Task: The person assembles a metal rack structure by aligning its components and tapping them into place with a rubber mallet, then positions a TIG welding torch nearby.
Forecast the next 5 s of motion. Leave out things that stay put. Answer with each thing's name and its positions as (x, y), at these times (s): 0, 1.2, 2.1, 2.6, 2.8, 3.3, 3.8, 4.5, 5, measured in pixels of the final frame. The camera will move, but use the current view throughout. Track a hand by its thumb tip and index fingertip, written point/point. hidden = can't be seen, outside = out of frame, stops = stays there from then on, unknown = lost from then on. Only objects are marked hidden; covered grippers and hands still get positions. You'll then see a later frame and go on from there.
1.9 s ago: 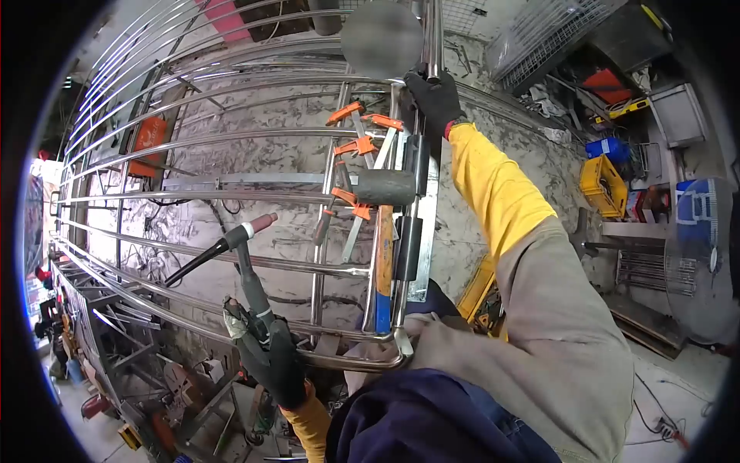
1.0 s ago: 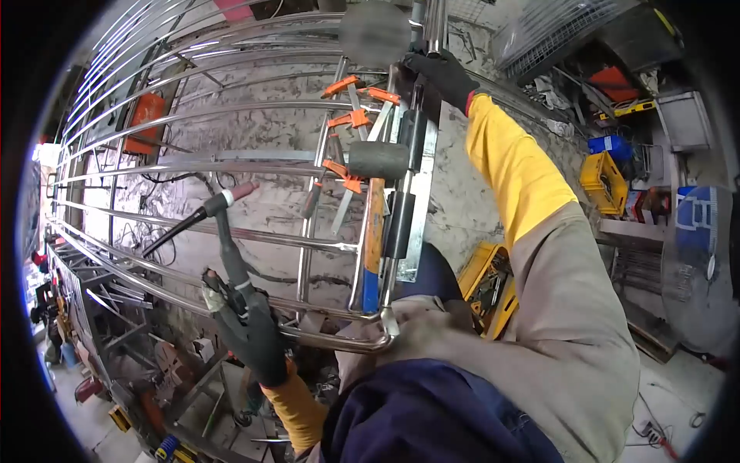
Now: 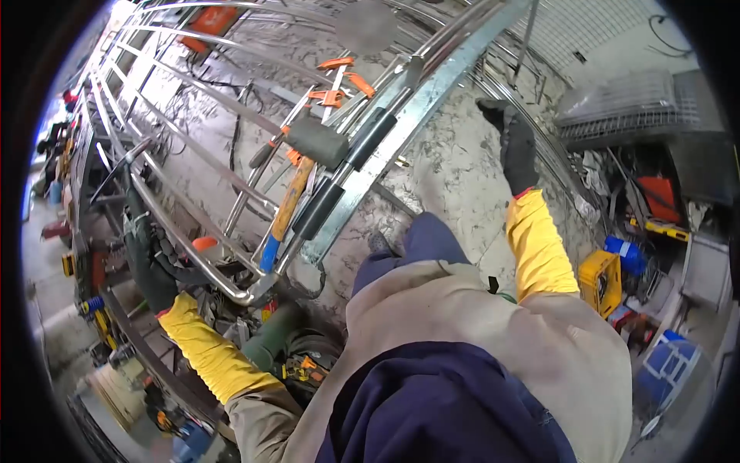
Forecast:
TIG welding torch: (133, 197) (217, 195) stops
left hand: (147, 234)/(143, 216) (421, 97)/(396, 93) (415, 74)/(402, 93) (428, 81)/(412, 95) (415, 109)/(394, 113) (413, 79)/(394, 86) (434, 64)/(406, 59) (423, 67)/(412, 74) (369, 106)/(352, 110)
right hand: (508, 110)/(487, 106) (436, 59)/(421, 56) (415, 70)/(401, 53) (421, 63)/(403, 57) (421, 69)/(401, 61) (418, 86)/(386, 68) (414, 64)/(391, 63) (418, 77)/(384, 68) (415, 81)/(394, 69)

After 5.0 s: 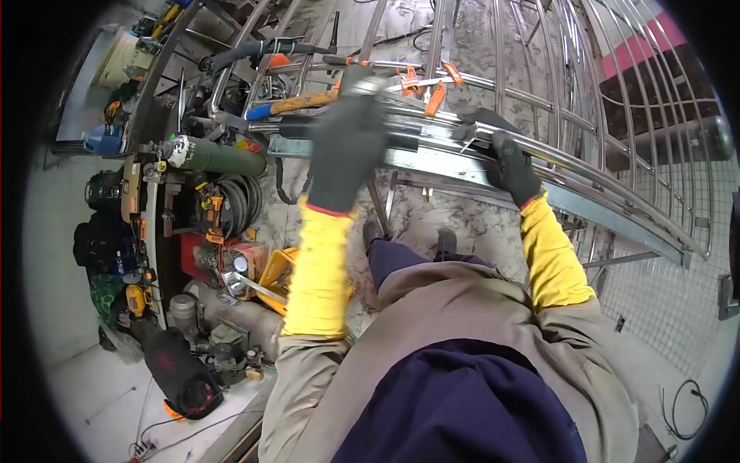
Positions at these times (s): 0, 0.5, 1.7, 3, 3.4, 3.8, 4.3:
rubber mallet with wooden handle: (306, 102) (332, 98) (434, 132) (189, 100) (159, 62) outside outside
left hand: (386, 106)/(379, 97) (327, 106)/(324, 87) (430, 132)/(443, 145) (182, 94)/(206, 91) (158, 67)/(162, 51) outside outside
right hand: (481, 155)/(478, 128) (494, 181)/(492, 162) (474, 130)/(477, 117) (461, 130)/(465, 121) (467, 134)/(465, 128) (481, 134)/(486, 133) (480, 130)/(477, 139)

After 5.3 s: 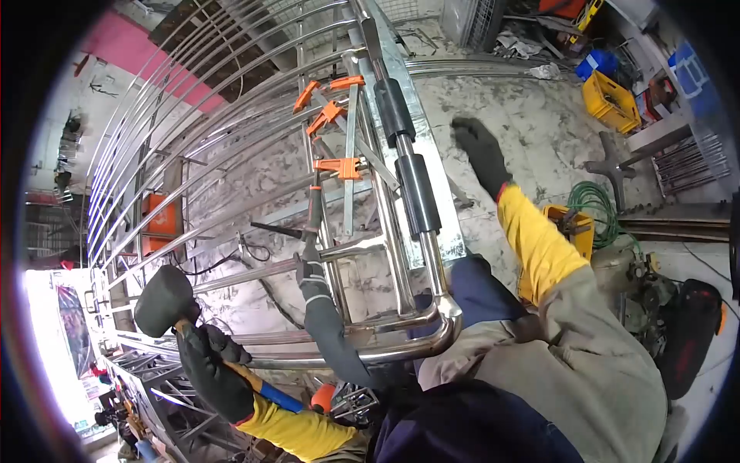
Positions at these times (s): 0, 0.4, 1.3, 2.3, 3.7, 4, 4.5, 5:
left hand: (187, 337)/(195, 319) (187, 334)/(195, 317) (190, 337)/(199, 322) (188, 335)/(198, 319) (187, 332)/(196, 317) (192, 335)/(199, 321) (187, 334)/(203, 334) (187, 333)/(197, 330)
right hand: (458, 131)/(453, 123) (379, 42)/(369, 27) (359, 39)/(352, 43) (352, 40)/(359, 50) (364, 45)/(363, 50) (353, 42)/(354, 52) (364, 43)/(364, 50) (356, 42)/(361, 52)

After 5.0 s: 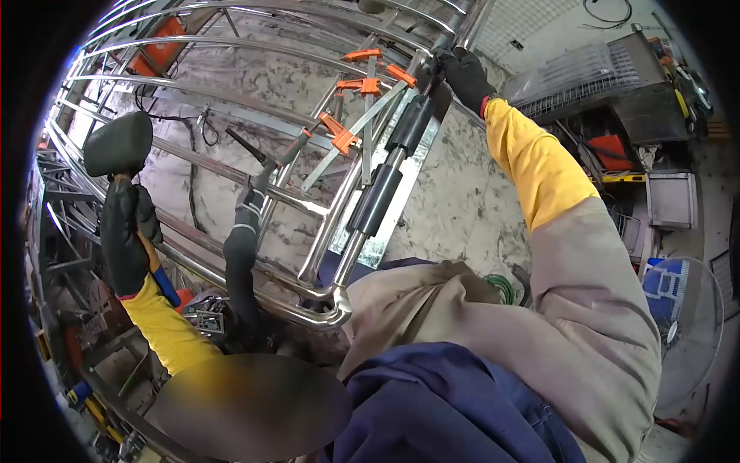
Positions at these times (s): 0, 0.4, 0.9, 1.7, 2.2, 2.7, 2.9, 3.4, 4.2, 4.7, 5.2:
rubber mallet with wooden handle: (123, 185) (122, 184) (124, 183) (124, 184) (123, 184) (137, 179) (138, 178) (129, 185) (128, 190) (114, 178) (252, 70)
left hand: (125, 186)/(135, 187) (123, 189)/(133, 182) (120, 190)/(131, 183) (120, 183)/(134, 197) (122, 184)/(135, 192) (134, 180)/(151, 170) (139, 179)/(148, 184) (128, 185)/(139, 194) (126, 189)/(138, 195) (115, 188)/(125, 179) (249, 80)/(255, 60)
right hand: (441, 53)/(435, 63) (439, 50)/(434, 63) (439, 52)/(433, 63) (440, 53)/(433, 60) (451, 89)/(462, 80) (417, 281)/(418, 277) (407, 269)/(408, 265) (384, 265)/(384, 265) (384, 264)/(385, 262) (390, 264)/(390, 263) (395, 266)/(395, 261)

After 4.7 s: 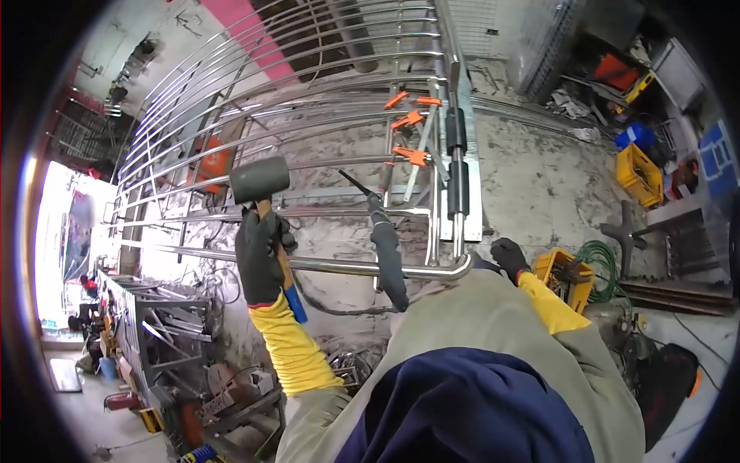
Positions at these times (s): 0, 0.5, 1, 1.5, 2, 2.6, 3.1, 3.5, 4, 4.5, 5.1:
TIG welding torch: (379, 220) (379, 220) (379, 220) (379, 220) (379, 220) (379, 220) (368, 215) (324, 236) (400, 131) (430, 104) (434, 109)
rubber mallet with wooden handle: (265, 211) (334, 133) (378, 135) (386, 140) (382, 146) stops
left hand: (269, 216)/(274, 212) (336, 138)/(331, 126) (379, 143)/(371, 134) (381, 143)/(371, 139) (349, 211)/(338, 207) (379, 202)/(350, 203) (377, 209)/(351, 209) (345, 230)/(322, 247) (396, 115)/(387, 136) (414, 103)/(409, 105) (420, 111)/(418, 101)
right hand: (491, 248)/(491, 248) (496, 249)/(494, 246) (510, 257)/(509, 255) (511, 238)/(511, 236) (509, 94)/(499, 89) (448, 83)/(445, 78) (447, 79)/(438, 79) (444, 77)/(440, 76) (449, 83)/(448, 83) (448, 82)/(446, 82) (443, 77)/(442, 78)

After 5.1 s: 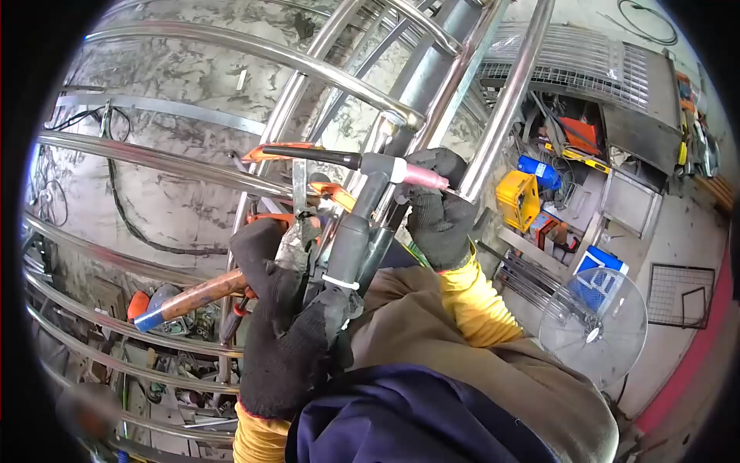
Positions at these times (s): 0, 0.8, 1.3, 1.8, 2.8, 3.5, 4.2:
TIG welding torch: (350, 237) (362, 236) (363, 239) (354, 244) (280, 409) (201, 217) (325, 240)
left hand: (323, 329)/(329, 290) (333, 335)/(334, 291) (341, 333)/(333, 296) (335, 331)/(321, 280) (360, 435)/(302, 418) (233, 248)/(175, 225) (449, 181)/(431, 165)
right hand: (419, 182)/(414, 162) (422, 180)/(416, 160) (419, 180)/(415, 162) (417, 197)/(417, 164) (474, 171)/(480, 149) (441, 187)/(461, 156) (442, 162)/(444, 144)

